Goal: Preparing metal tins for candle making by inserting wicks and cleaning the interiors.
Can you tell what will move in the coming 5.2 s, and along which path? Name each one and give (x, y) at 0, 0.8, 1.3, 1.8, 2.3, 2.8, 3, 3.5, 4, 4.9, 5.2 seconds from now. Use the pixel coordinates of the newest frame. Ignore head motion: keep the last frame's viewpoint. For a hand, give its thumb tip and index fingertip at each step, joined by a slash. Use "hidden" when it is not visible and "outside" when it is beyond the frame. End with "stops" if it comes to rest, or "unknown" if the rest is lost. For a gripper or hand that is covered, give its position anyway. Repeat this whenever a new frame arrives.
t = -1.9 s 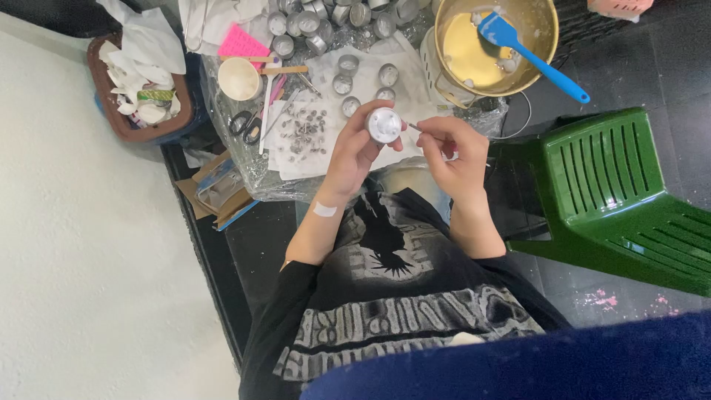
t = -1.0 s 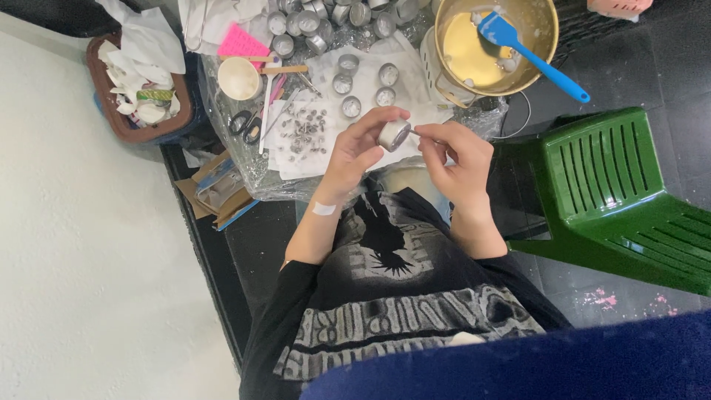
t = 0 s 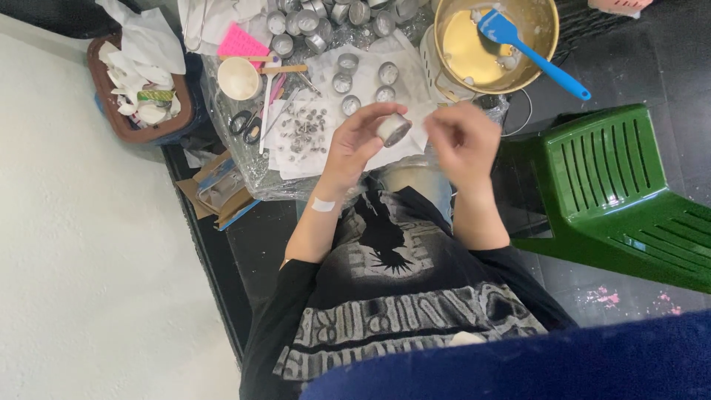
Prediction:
small round metal tin: (393, 130) (362, 114) (382, 129) (383, 126) (383, 126) (383, 126) (383, 126) hidden hidden hidden hidden
small round metal tin: hidden hidden hidden (352, 135) (365, 121) (371, 130) (362, 130) (360, 134) (366, 144) (396, 112) (393, 131)
thin metal scraping tool: (464, 90) (513, 39) (512, 49) (501, 55) (449, 94) (398, 132) (399, 132) hidden hidden (421, 101) (408, 124)
left hand: (382, 142)/(391, 107) (340, 109)/(372, 96) (396, 135)/(392, 105) (364, 143)/(351, 121) (370, 138)/(358, 103) (359, 145)/(367, 110) (346, 140)/(363, 109) (336, 143)/(364, 113) (350, 157)/(365, 118) (389, 127)/(383, 85) (396, 146)/(394, 125)
right hand: (430, 121)/(434, 120) (504, 36)/(509, 34) (511, 57)/(505, 54) (509, 55)/(501, 57) (429, 114)/(423, 110) (409, 138)/(405, 133) (407, 136)/(404, 131) (373, 127)/(367, 110) (359, 115)/(362, 106) (420, 109)/(411, 112) (411, 128)/(411, 127)

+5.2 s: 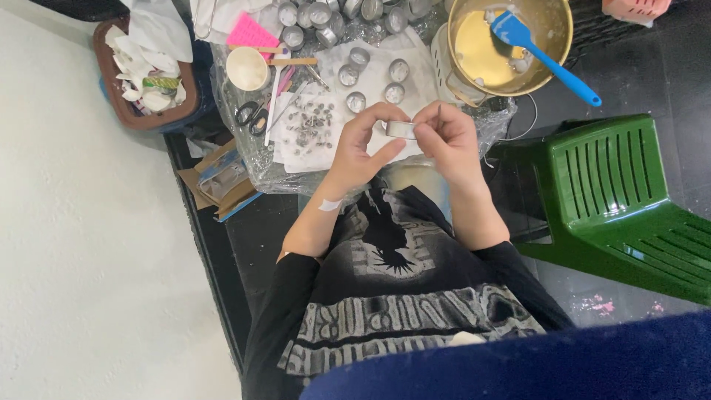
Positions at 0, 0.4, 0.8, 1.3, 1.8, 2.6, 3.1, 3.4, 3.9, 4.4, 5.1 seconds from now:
small round metal tin: (400, 130) (399, 112) (401, 114) (402, 114) (408, 107) (416, 103) (414, 104) (416, 111) (417, 108) (414, 111) (412, 118)
thin metal scraping tool: (414, 123) (415, 120) (415, 118) (416, 114) (424, 109) (482, 76) (518, 55) (513, 54) (436, 113) (427, 121) (428, 124)
left hand: (402, 145)/(401, 124) (398, 133)/(398, 116) (403, 134)/(400, 117) (405, 134)/(403, 121) (417, 125)/(411, 113) (422, 125)/(418, 112) (415, 126)/(415, 109) (418, 135)/(416, 118) (419, 130)/(418, 109) (420, 131)/(416, 119) (425, 138)/(419, 127)
right hand: (418, 128)/(417, 127) (427, 124)/(426, 108) (421, 124)/(423, 115) (420, 124)/(418, 120) (428, 118)/(431, 118) (431, 123)/(434, 123) (514, 50)/(515, 51) (507, 59)/(517, 60) (443, 115)/(446, 105) (433, 120)/(434, 119) (436, 120)/(435, 116)

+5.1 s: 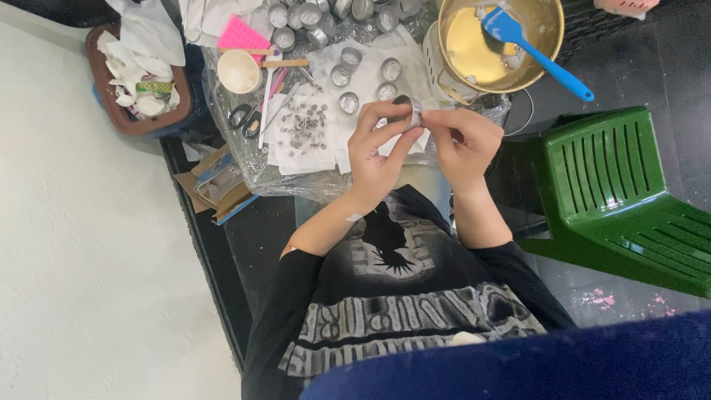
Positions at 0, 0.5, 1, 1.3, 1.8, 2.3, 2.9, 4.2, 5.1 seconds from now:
thin metal scraping tool: (423, 118) (432, 122) (425, 118) (426, 115) (423, 115) (471, 82) (519, 48) (421, 124) (421, 123)
right hand: (431, 114)/(430, 110) (440, 122)/(439, 119) (434, 117)/(434, 115) (433, 114)/(434, 110) (431, 118)/(432, 113) (518, 61)/(517, 50) (524, 45)/(526, 46) (428, 124)/(431, 119) (429, 124)/(429, 117)

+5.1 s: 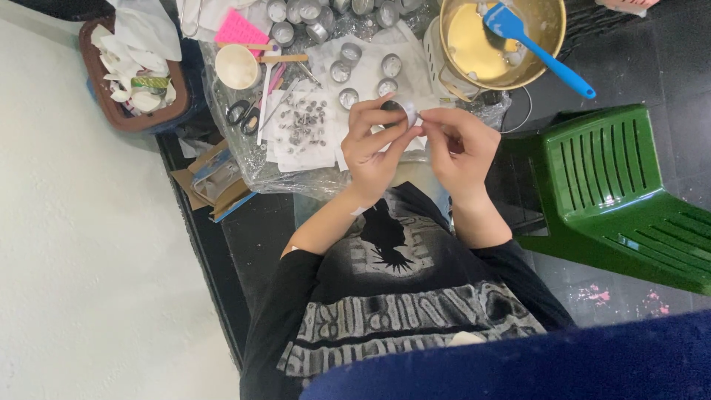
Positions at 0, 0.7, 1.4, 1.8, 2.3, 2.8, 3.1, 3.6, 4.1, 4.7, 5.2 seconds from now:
small round metal tin: (400, 113) (410, 118) (408, 110) (406, 110) (406, 110) (412, 112) (420, 108) (400, 107) (388, 102) (359, 99) (378, 114)
thin metal scraping tool: (421, 119) (426, 120) (431, 116) (418, 113) (416, 121) (422, 121) (432, 113) (529, 34) (523, 40) (491, 32) (397, 117)
left hand: (419, 130)/(411, 126) (423, 142)/(415, 131) (411, 135)/(408, 117) (409, 131)/(407, 118) (407, 129)/(411, 116) (411, 133)/(415, 117) (413, 128)/(421, 107) (378, 114)/(399, 97) (362, 102)/(388, 92) (337, 93)/(361, 74) (364, 127)/(381, 90)
right hand: (429, 120)/(429, 114) (435, 119)/(438, 115) (440, 118)/(446, 110) (429, 117)/(428, 109) (426, 120)/(423, 118) (434, 117)/(429, 116) (439, 114)/(438, 110) (538, 45)/(536, 40) (512, 45)/(528, 52) (508, 59)/(498, 41) (406, 126)/(408, 122)

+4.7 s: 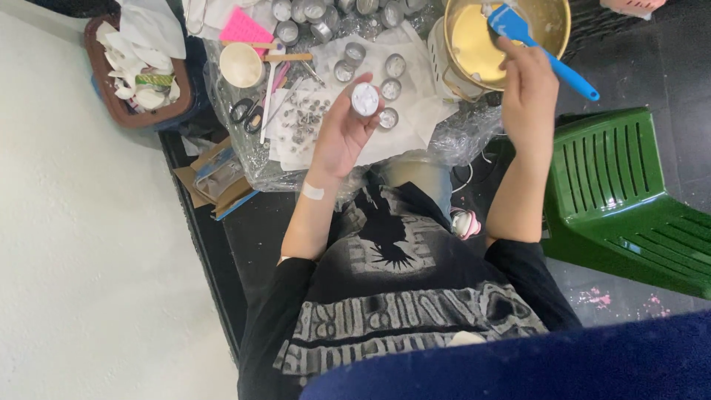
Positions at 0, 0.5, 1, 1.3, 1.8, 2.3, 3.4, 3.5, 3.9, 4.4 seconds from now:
small round metal tin: (364, 100) (383, 116) (388, 117) (393, 124) (399, 96) (367, 85) hidden hidden hidden (374, 86)
small round metal tin: (354, 52) (354, 52) (354, 52) (354, 52) (354, 52) (354, 52) (381, 86) (383, 90) (386, 90) (394, 93)
thin metal scraping tool: (497, 37) (402, 119) (408, 112) (412, 115) (475, 84) (526, 59) (426, 95) (416, 99) (410, 98) (401, 106)
left hand: (343, 94)/(367, 75) (369, 128)/(387, 91) (381, 133)/(385, 91) (385, 134)/(395, 100) (392, 102)/(402, 77) (381, 97)/(369, 67) (362, 91)/(381, 82) (361, 92)/(386, 85) (362, 93)/(392, 80) (372, 97)/(392, 90)
right hand: (513, 63)/(504, 46) (410, 128)/(413, 124) (415, 119)/(420, 116) (416, 118)/(421, 115) (488, 78)/(489, 84) (522, 63)/(529, 75) (438, 92)/(428, 87) (431, 98)/(423, 90) (419, 104)/(420, 96) (405, 111)/(408, 105)

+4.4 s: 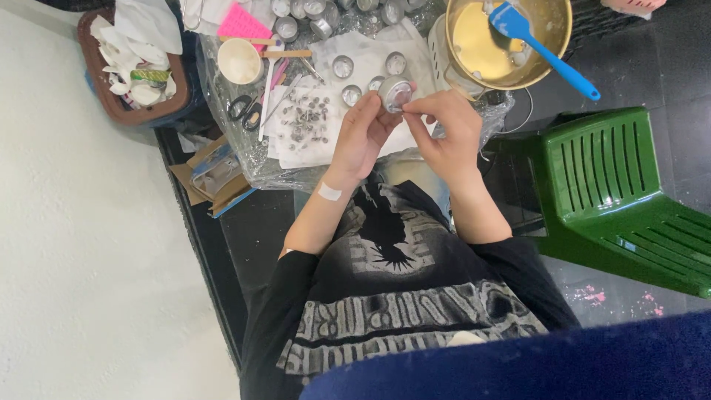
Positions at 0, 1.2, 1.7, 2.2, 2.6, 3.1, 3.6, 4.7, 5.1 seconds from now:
small round metal tin: (397, 94) (399, 94) (392, 96) (395, 99) (398, 105) (402, 106) (403, 109) (409, 113) (405, 117)
thin metal scraping tool: (403, 108) (421, 108) (403, 111) (401, 117) (404, 121) (408, 124) (408, 127) (549, 48) (527, 28)
left hand: (373, 98)/(394, 91) (377, 104)/(391, 95) (382, 111)/(391, 100) (382, 114)/(389, 111) (390, 123)/(396, 122) (397, 125)/(401, 119) (400, 128)/(403, 123) (395, 128)/(403, 121) (391, 128)/(399, 126)
right hand: (408, 112)/(411, 107) (438, 110)/(431, 104) (410, 119)/(410, 112) (406, 123)/(404, 115) (407, 127)/(409, 121) (410, 128)/(413, 125) (410, 130)/(414, 128) (538, 48)/(552, 65) (538, 38)/(529, 28)

